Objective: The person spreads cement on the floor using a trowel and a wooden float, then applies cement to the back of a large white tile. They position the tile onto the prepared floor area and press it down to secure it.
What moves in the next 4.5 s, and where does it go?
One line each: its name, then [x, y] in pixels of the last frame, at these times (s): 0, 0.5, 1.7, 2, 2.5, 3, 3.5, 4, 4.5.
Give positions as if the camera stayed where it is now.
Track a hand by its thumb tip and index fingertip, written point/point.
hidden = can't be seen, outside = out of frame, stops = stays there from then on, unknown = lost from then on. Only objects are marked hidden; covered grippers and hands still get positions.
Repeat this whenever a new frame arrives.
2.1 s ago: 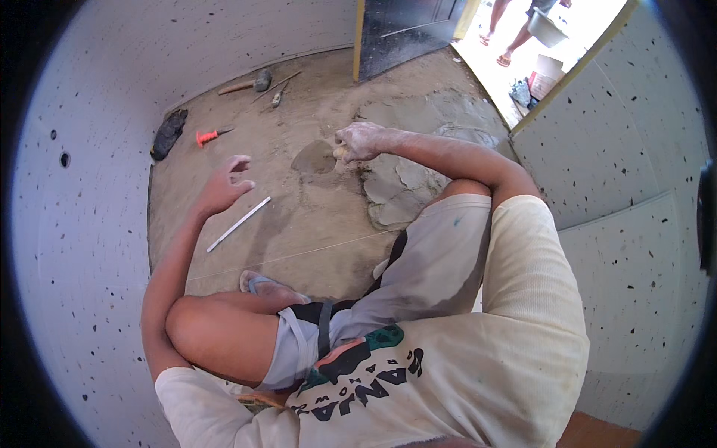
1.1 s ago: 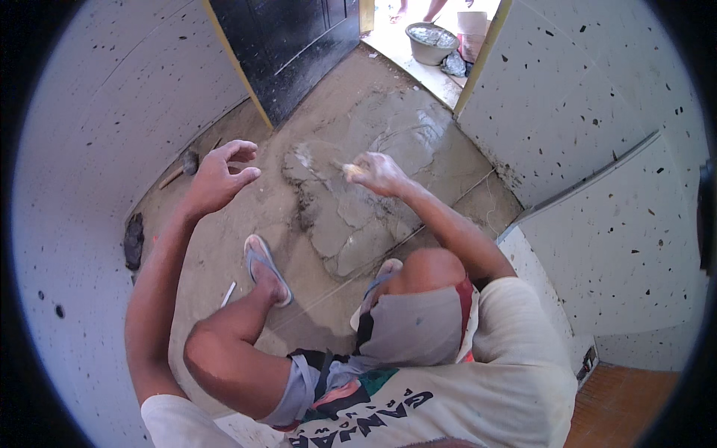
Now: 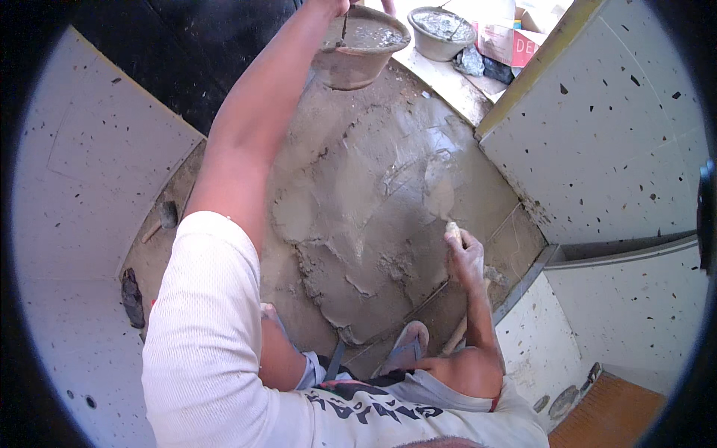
steel trowel with wooden handle: [441, 203] [439, 208] [246, 245] [254, 265] [257, 226] [284, 165] [313, 167] [292, 196] [243, 205]
grey mortar bucket with wire handle: [354, 49] [261, 205] [220, 259] [223, 253] stops
left hand: outside [236, 106]/[244, 130] [187, 252]/[198, 249] [192, 247]/[201, 243] [191, 252]/[201, 248] [195, 257]/[201, 257] stops
right hand: [449, 236]/[451, 237] [447, 246]/[448, 244] [267, 271]/[270, 252] [258, 288]/[266, 268] [275, 243]/[280, 224] [312, 176]/[310, 165] [330, 180]/[338, 168] [305, 212]/[317, 208] [273, 210]/[270, 194]

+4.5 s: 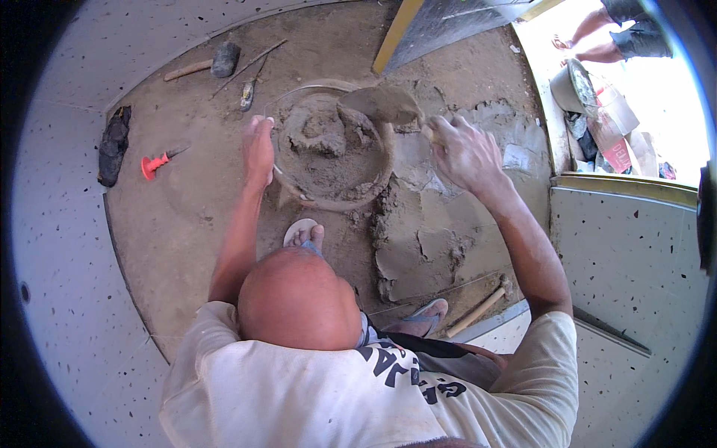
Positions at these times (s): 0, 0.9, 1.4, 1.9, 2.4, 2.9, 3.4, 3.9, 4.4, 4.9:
steel trowel with wooden handle: [394, 109] [355, 186] [415, 171] [492, 91] [495, 115] [450, 109] [436, 116] [493, 116] [485, 122] [379, 126]
grey mortar bucket with wire handle: [332, 146] [342, 147] [324, 147] [312, 148] [303, 150] [305, 150] [307, 148] [303, 150] [307, 149] [351, 147]
left hand: [267, 120]/[270, 127] [286, 123]/[285, 132] [255, 127]/[260, 127] [244, 130]/[249, 133] [237, 131]/[244, 130] [238, 130]/[247, 127] [241, 128]/[249, 128] [239, 130]/[248, 127] [242, 129]/[252, 127] [296, 117]/[294, 119]
right hand: [437, 141]/[437, 122] [361, 206]/[366, 191] [430, 193]/[426, 187] [494, 124]/[502, 113] [500, 132]/[504, 138] [456, 125]/[456, 135] [442, 134]/[441, 143] [496, 132]/[502, 136] [495, 140]/[493, 149] [407, 154]/[401, 135]

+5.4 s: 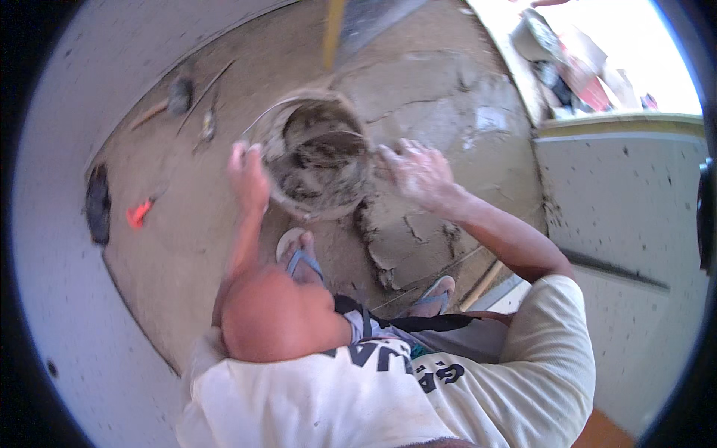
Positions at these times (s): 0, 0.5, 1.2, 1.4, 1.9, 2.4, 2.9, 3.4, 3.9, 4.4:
steel trowel with wooden handle: [350, 144] [342, 190] [412, 122] [473, 89] [508, 59] [500, 84] [514, 98] [512, 101] [482, 76] [483, 99]
grey mortar bucket with wire handle: [314, 156] [309, 161] [277, 167] [272, 169] [258, 175] [254, 182] [250, 188] [250, 185] [248, 182] [253, 169]
left hand: [253, 146]/[253, 157] [260, 148]/[259, 156] [207, 176]/[214, 172] [203, 177]/[212, 170] [191, 182]/[199, 177] unknown
right hand: [396, 166]/[385, 148] [349, 208]/[352, 198] [440, 145]/[433, 147] [488, 112]/[485, 113] [509, 86]/[516, 83] [501, 98]/[503, 104] [520, 109]/[518, 119] [516, 114]/[514, 125] [483, 86]/[478, 93] [486, 116]/[484, 125]

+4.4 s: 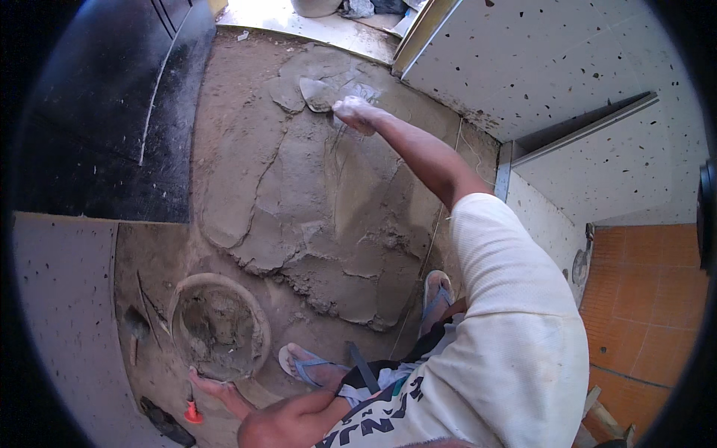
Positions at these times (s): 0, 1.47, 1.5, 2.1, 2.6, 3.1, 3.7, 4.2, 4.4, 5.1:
steel trowel with wooden handle: [322, 99] [259, 294] [257, 284] [306, 48] [308, 49] [314, 65] [301, 62] [307, 52] [335, 58] [298, 80]
grey mortar bucket with wire handle: [221, 327] [229, 309] [228, 310] [228, 326] [231, 337] [232, 335] [231, 338] [230, 341] [230, 337] [228, 330]
left hand: [193, 361]/[197, 351] [194, 354]/[197, 350] [193, 355]/[197, 350] [193, 369]/[196, 358] [194, 367]/[198, 358] [193, 368]/[198, 359] [193, 370]/[197, 361] [191, 363]/[195, 355] [186, 357]/[191, 349] [181, 367]/[183, 358]
right hand: [337, 111]/[346, 118] [292, 287]/[294, 282] [292, 277]/[294, 273] [318, 65]/[327, 54] [322, 52]/[329, 60] [330, 69]/[334, 79] [317, 74]/[325, 79] [324, 55]/[331, 62] [348, 64]/[356, 73] [313, 82]/[323, 76]

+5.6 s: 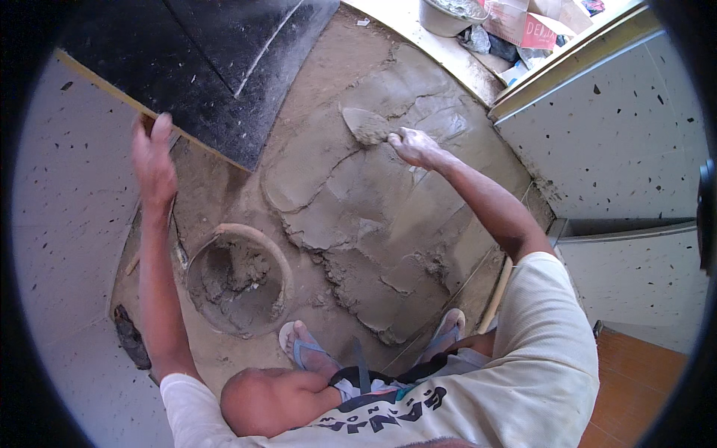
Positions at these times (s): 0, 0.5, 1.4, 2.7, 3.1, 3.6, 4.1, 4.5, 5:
steel trowel with wooden handle: [373, 130] [425, 151] [446, 160] [441, 130] [417, 86] [379, 97] [321, 146] [283, 185] [332, 131]
black door with yellow edge: [207, 65] [222, 62] [312, 35] [319, 28] [236, 37] [196, 83] [238, 106] [238, 109] [220, 91]
left hand: [163, 113]/[159, 104] [202, 104]/[187, 109] [364, 95]/[326, 82] [377, 92]/[338, 64] [257, 105]/[225, 86] [176, 112]/[159, 111] [183, 104]/[166, 103] [180, 100]/[162, 97] [175, 104]/[162, 104]
right hand: [393, 137]/[400, 138] [450, 170]/[452, 166] [466, 179]/[463, 177] [453, 154]/[453, 157] [427, 98]/[434, 109] [392, 106]/[399, 117] [339, 163]/[342, 161] [297, 198]/[306, 198] [350, 140]/[360, 139]

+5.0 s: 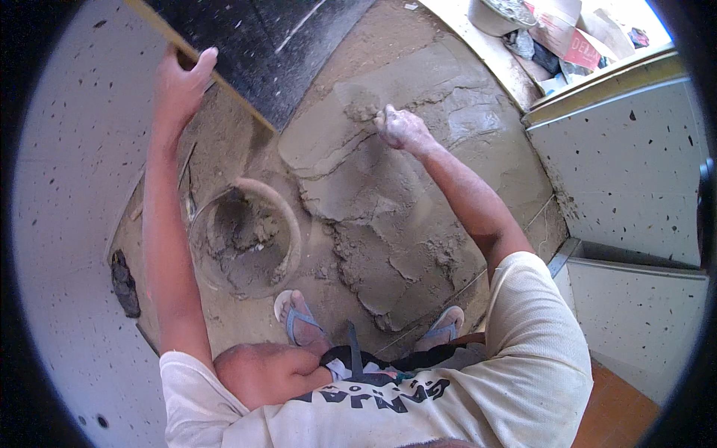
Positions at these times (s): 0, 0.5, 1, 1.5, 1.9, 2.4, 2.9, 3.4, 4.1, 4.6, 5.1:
steel trowel with wooden handle: [364, 105] [442, 61] [463, 61] [487, 94] [417, 102] [476, 102] [436, 109] [351, 162] [317, 177] [384, 184] [450, 219]
black door with yellow edge: [258, 47] [249, 14] [257, 10] [257, 13] [255, 16] [256, 11] [245, 30] [262, 79] [267, 74] [274, 58] [344, 38]
left hand: [212, 48]/[197, 48] [196, 61]/[183, 58] [187, 63]/[170, 60] [194, 57]/[176, 53] [192, 54]/[179, 49] [190, 55]/[176, 49] [195, 50]/[178, 50] [200, 50]/[186, 59] [206, 43]/[186, 39] [228, 47]/[213, 45] [338, 54]/[308, 44]
right hand: [381, 117]/[391, 118] [449, 73]/[454, 74] [471, 74]/[471, 79] [492, 112]/[493, 119] [435, 119]/[442, 118] [481, 113]/[487, 118] [447, 124]/[446, 136] [372, 176]/[376, 182] [337, 189]/[349, 181] [410, 196]/[420, 187] [470, 246]/[473, 246]

